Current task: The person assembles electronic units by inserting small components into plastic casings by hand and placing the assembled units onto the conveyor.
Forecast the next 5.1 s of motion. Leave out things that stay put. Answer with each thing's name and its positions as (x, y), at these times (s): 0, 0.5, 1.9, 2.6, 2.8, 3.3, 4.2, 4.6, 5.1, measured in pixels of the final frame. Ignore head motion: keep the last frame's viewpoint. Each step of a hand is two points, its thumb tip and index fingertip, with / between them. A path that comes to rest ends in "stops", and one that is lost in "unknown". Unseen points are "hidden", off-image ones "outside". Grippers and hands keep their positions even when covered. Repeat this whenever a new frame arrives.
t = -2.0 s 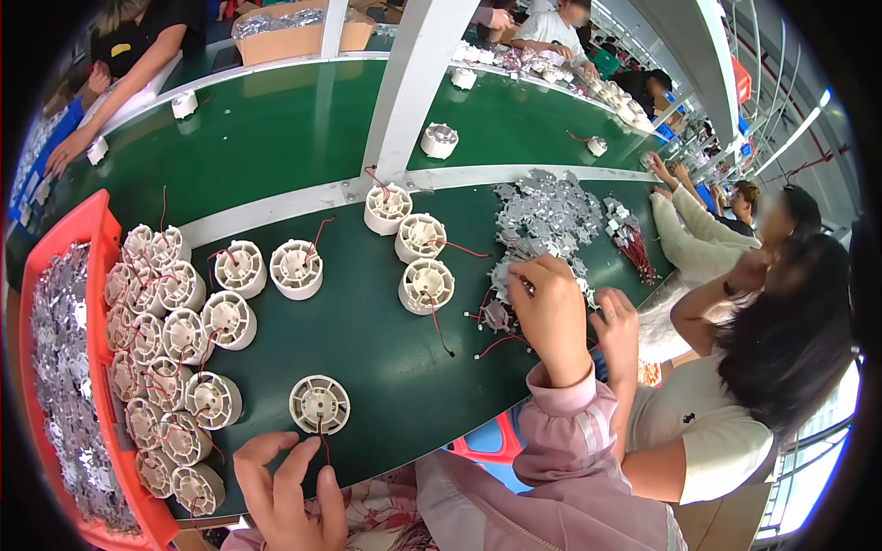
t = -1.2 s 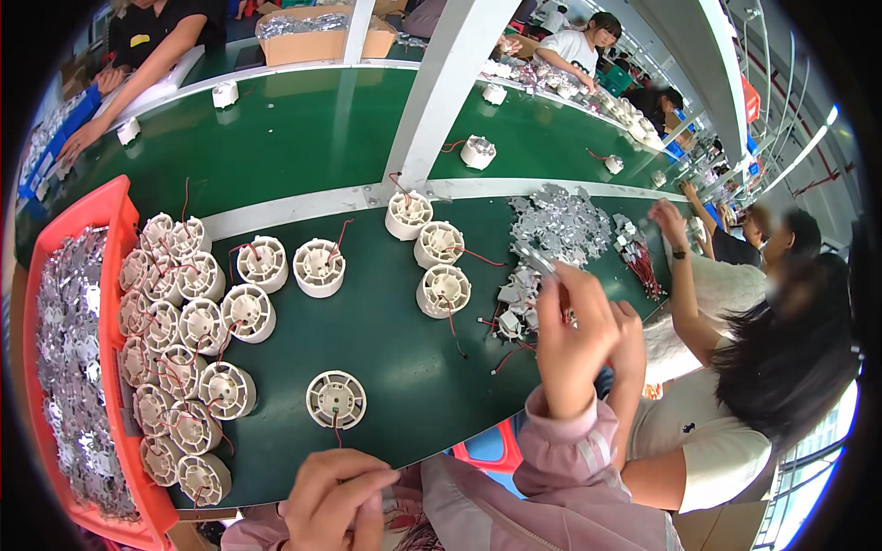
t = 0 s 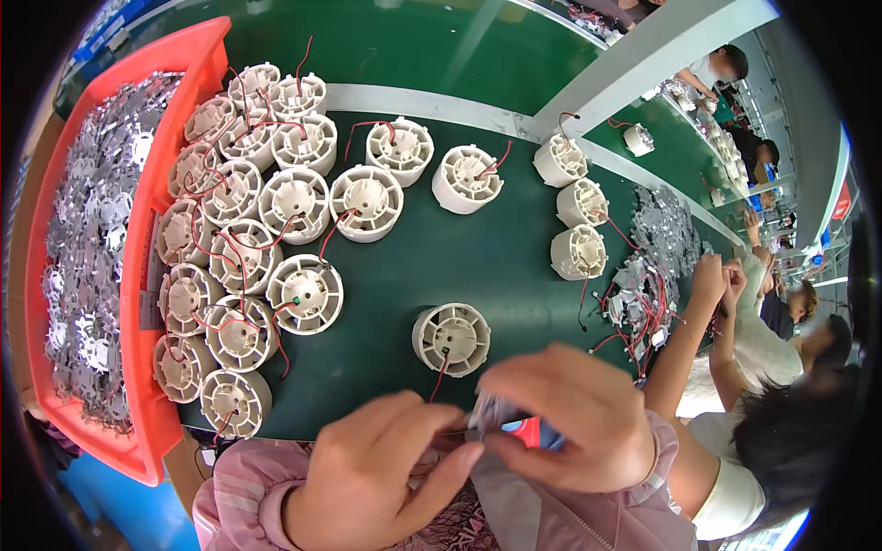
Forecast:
white round plastic casing: (451, 339) (461, 365) (472, 377) (468, 384) (460, 374) (457, 399) (456, 37) (523, 79) (523, 79)
white round plastic casing: (466, 179) (466, 179) (466, 179) (466, 179) (466, 179) (466, 179) (466, 179) (466, 179) (462, 279)
small gray component with wires: (487, 412) (469, 372) (486, 387) (473, 400) (466, 380) (468, 394) (460, 26) (527, 72) (527, 72)
left hand: (468, 458)/(458, 437) (464, 398)/(459, 312) (467, 417)/(459, 332) (453, 419)/(449, 345) (451, 411)/(453, 341) (404, 409)/(400, 400) (414, 367)/(417, 348) (402, 368)/(409, 350) (411, 391)/(447, 332)
right hand: (499, 432)/(491, 383) (495, 376)/(454, 346) (499, 402)/(492, 352) (472, 386)/(452, 340) (468, 381)/(444, 329) (436, 440)/(443, 348) (437, 47)/(461, 31) (489, 199)/(456, 135) (434, 417)/(416, 382)

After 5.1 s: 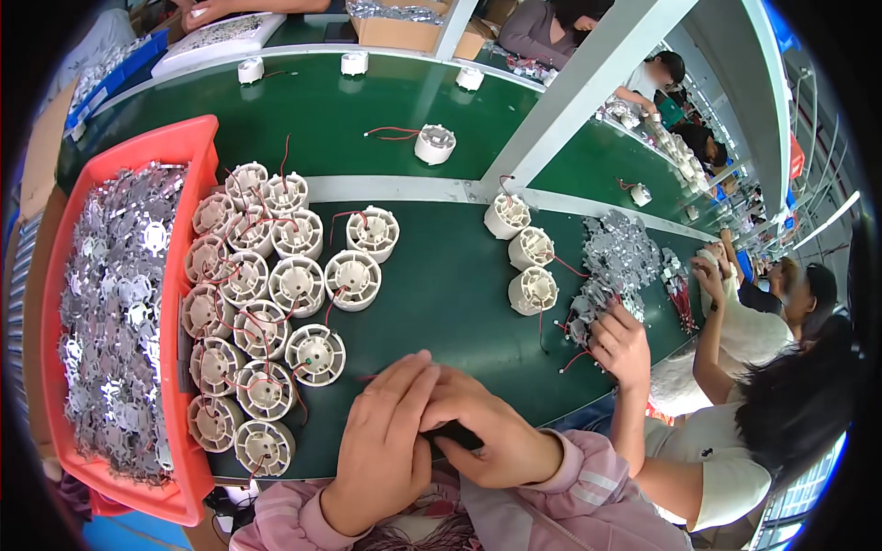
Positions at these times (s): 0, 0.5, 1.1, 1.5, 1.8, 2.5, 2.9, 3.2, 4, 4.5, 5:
white round plastic casing: (436, 328) (445, 410) (457, 402) (457, 402) (457, 402) (457, 402) (464, 411) (468, 416) stops
small gray component with wires: hidden hidden hidden (627, 308) (497, 450) (462, 437) (476, 417) (481, 422) stops
left hand: (409, 423)/(428, 370) (400, 415)/(404, 407) (402, 417)/(399, 394) (473, 456)/(490, 419) (473, 463)/(470, 462) (464, 443)/(454, 446) (444, 442)/(469, 368) (464, 456)/(456, 381) (473, 456)/(453, 394) stops
right hand: (431, 442)/(410, 412) (438, 440)/(427, 376) (601, 306)/(605, 289) (615, 324)/(633, 301) (513, 491)/(518, 433) (466, 474)/(465, 425) (481, 439)/(473, 389) (484, 443)/(469, 396) (488, 447)/(470, 401) (490, 446)/(474, 408) (487, 455)/(475, 413)

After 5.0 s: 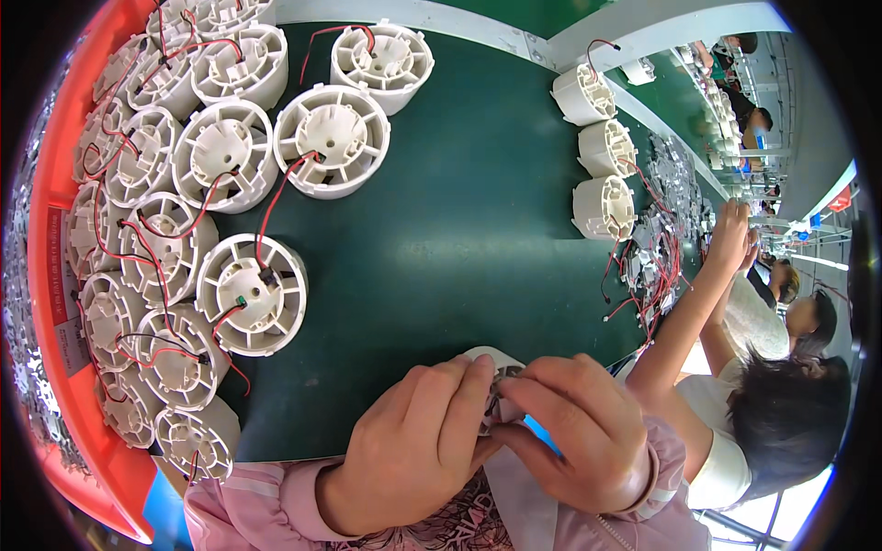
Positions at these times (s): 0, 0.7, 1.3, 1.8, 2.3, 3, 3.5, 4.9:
white round plastic casing: (495, 388) (495, 394) (479, 384) (515, 440) (496, 427) (502, 434) outside hidden
small gray component with wires: (507, 404) (502, 418) (504, 390) (545, 432) (496, 413) (516, 434) outside hidden
left hand: (493, 425)/(480, 355) (479, 426)/(478, 356) (453, 417)/(440, 400) (465, 484)/(464, 462) (533, 487)/(497, 377) (504, 482)/(512, 397) (410, 371)/(387, 282) (383, 356)/(378, 277)
right hand: (510, 436)/(514, 390) (498, 417)/(500, 346) (483, 436)/(476, 364) (489, 494)/(512, 415) (552, 513)/(508, 333) (545, 516)/(460, 371) outside unknown

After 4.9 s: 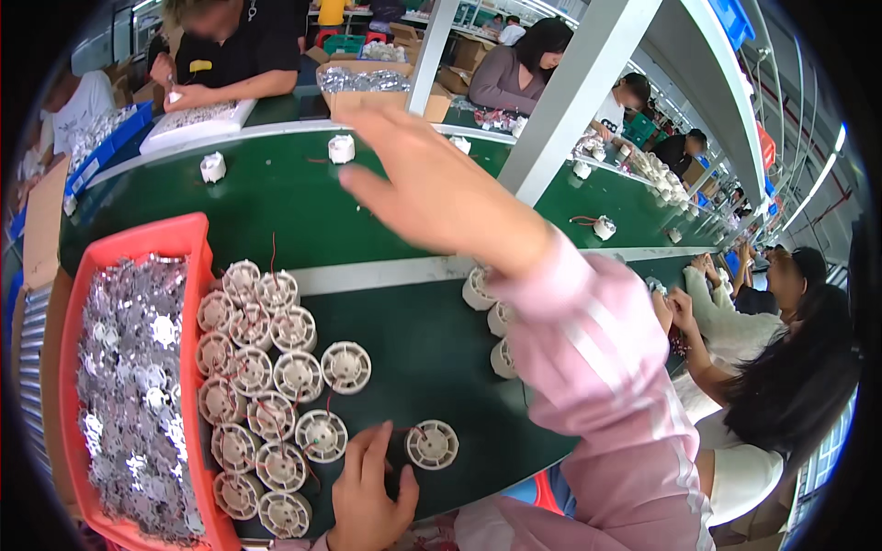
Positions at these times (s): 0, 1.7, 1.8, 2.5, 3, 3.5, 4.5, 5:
white round plastic casing: hidden (217, 422) (217, 422) (217, 422) (265, 343) (277, 343) stops
white round plastic casing: hidden (393, 237) (401, 252) hidden hidden hidden (355, 334) (355, 334)
left hand: (399, 472)/(387, 427) (401, 463)/(397, 430) (396, 461)/(396, 432) (385, 529)/(377, 515) (320, 495)/(270, 474) (341, 510)/(284, 501) (473, 480)/(472, 444) (489, 492)/(504, 457)
right hand: (350, 174)/(345, 114) (384, 260)/(375, 218) (391, 279)/(388, 240) (293, 388)/(245, 326) (268, 354)/(252, 294) (342, 276)/(360, 245) (573, 386)/(574, 366) (567, 370)/(565, 353)

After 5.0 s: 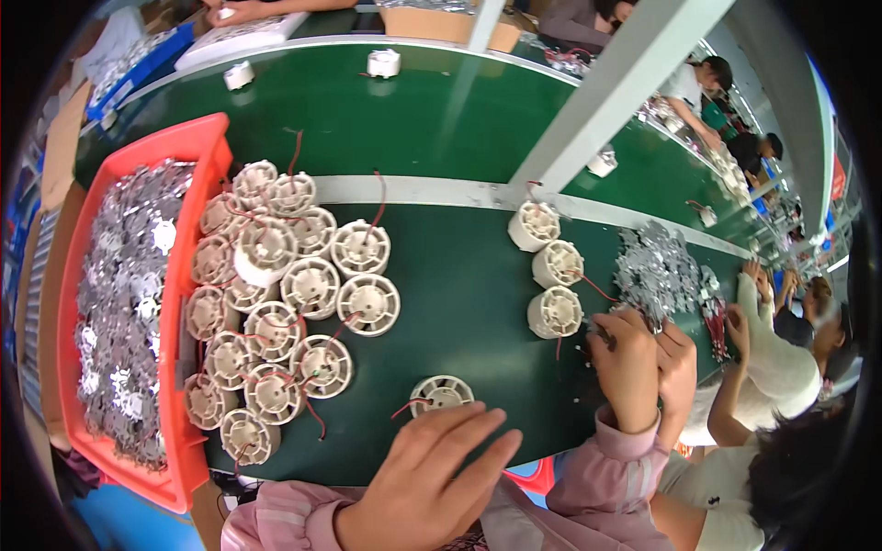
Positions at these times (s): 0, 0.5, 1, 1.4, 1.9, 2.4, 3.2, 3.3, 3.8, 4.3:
white round plastic casing: (441, 398) (441, 398) (441, 398) (441, 398) (448, 410) (453, 428) (457, 429) (457, 430) (449, 422) (479, 491)
small gray component with wires: hidden (515, 453) (440, 495) (452, 506) (459, 417) (464, 433) (460, 439) (462, 442) (471, 433) (500, 481)
left hand: (482, 469)/(509, 433) (509, 494)/(524, 457) (420, 507)/(445, 512) (430, 509)/(428, 505) (443, 446)/(439, 382) (448, 468)/(440, 398) (459, 461)/(438, 398) (455, 462)/(436, 399) (430, 451)/(420, 414) (430, 494)/(421, 492)
right hand: (600, 339)/(602, 319) (531, 483)/(528, 447) (447, 527)/(437, 485) (460, 521)/(440, 486) (464, 439)/(453, 394) (467, 462)/(454, 415) (463, 439)/(444, 393) (463, 441)/(445, 399) (452, 454)/(437, 397) (467, 526)/(453, 455)

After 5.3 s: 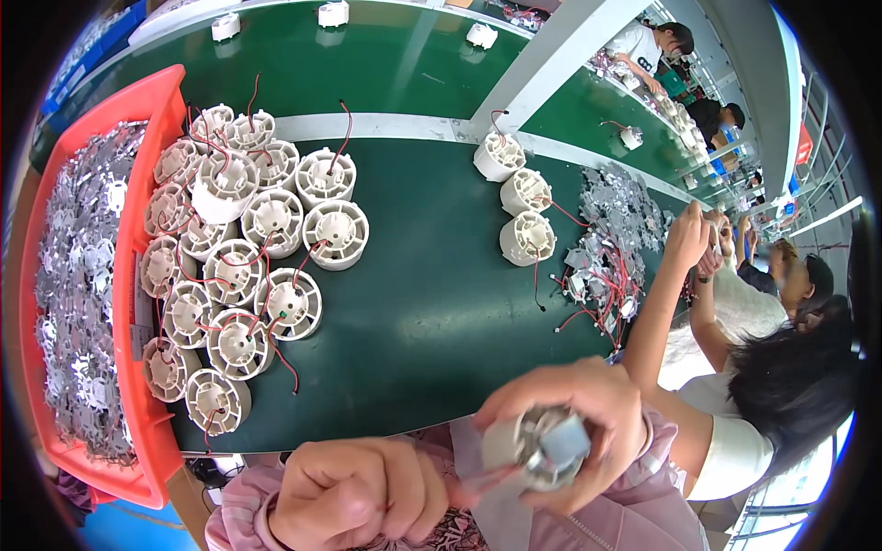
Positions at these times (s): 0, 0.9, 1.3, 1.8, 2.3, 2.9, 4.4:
white round plastic casing: (535, 446) (529, 453) (517, 446) (474, 430) (461, 420) (446, 396) (355, 62)
small gray component with wires: (562, 441) (549, 447) (535, 436) (484, 430) (470, 416) (469, 408) hidden
left hand: (340, 478)/(365, 505) (375, 482)/(415, 501) (346, 420)/(363, 407) (447, 454)/(463, 397) (451, 434)/(460, 394) (437, 414)/(424, 350) (392, 405)/(401, 361)
right hand: (522, 488)/(492, 407) (509, 495)/(491, 409) (489, 484)/(481, 401) (475, 501)/(441, 358) (502, 433)/(398, 369) (470, 426)/(420, 354) (315, 53)/(314, 27)

